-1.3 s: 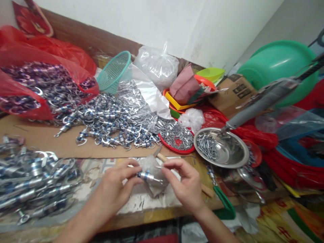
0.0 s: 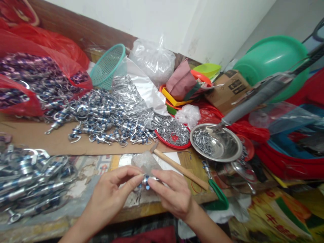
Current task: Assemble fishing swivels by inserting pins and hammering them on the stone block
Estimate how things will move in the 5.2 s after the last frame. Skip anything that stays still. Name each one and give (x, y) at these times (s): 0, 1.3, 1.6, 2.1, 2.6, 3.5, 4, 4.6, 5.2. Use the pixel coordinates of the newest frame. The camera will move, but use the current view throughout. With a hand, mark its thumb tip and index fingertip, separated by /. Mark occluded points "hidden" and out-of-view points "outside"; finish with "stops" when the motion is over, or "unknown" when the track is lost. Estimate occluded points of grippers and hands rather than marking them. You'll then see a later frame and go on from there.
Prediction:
small wooden-handled hammer: (177, 166) (177, 166) (177, 166) (177, 166) (177, 166) (177, 166) (177, 166) (173, 161) (175, 182)
left hand: (143, 177)/(145, 181) (145, 179)/(142, 163) (144, 179)/(140, 157) (143, 181)/(138, 157) (143, 181)/(139, 158) (143, 181)/(139, 158) (143, 181)/(139, 158) (144, 181)/(138, 158) (144, 180)/(137, 157)
right hand: (160, 188)/(147, 184) (171, 139)/(168, 132) (174, 137)/(171, 132) (150, 180)/(141, 181) (145, 179)/(146, 171) (141, 175)/(141, 162) (144, 174)/(136, 176) (171, 166)/(170, 160) (186, 198)/(170, 183)

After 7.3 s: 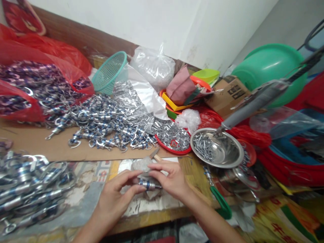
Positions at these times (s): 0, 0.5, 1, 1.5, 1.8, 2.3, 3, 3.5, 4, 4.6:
blue and silver swivel with hook: (147, 184) (143, 183) (146, 188) (145, 194) (144, 198) (143, 193) stops
left hand: (142, 185)/(143, 176) (142, 185)/(144, 174) (144, 189)/(146, 190) (141, 192)/(144, 197) (143, 195)/(144, 194) (145, 192)/(134, 164) (146, 196)/(136, 161) stops
right hand: (151, 169)/(147, 169) (148, 181)/(142, 181) (149, 193)/(148, 183) (156, 203)/(142, 199) (146, 203)/(144, 196) (175, 144)/(171, 142) (156, 176)/(152, 179) (145, 181)/(138, 180) (165, 174)/(163, 165) (143, 182)/(141, 184)

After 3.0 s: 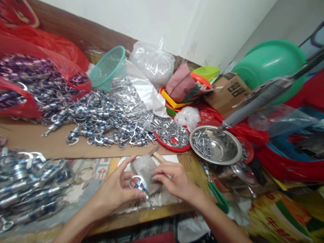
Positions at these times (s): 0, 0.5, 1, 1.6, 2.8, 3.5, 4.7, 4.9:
small wooden-handled hammer: (176, 174) (176, 174) (177, 173) (178, 175) (174, 173) (178, 198) (171, 166) (171, 166)
left hand: (146, 193)/(135, 158) (145, 193)/(135, 158) (146, 193)/(135, 158) (145, 193)/(135, 158) (142, 186)/(138, 161) (143, 187)/(135, 160) (142, 187)/(146, 191) (142, 187)/(146, 187)
right hand: (155, 173)/(152, 176) (144, 178)/(138, 177) (165, 171)/(163, 162) (143, 179)/(141, 181) (171, 173)/(169, 164) (191, 212)/(176, 194) (170, 137)/(172, 134) (171, 137)/(171, 135)

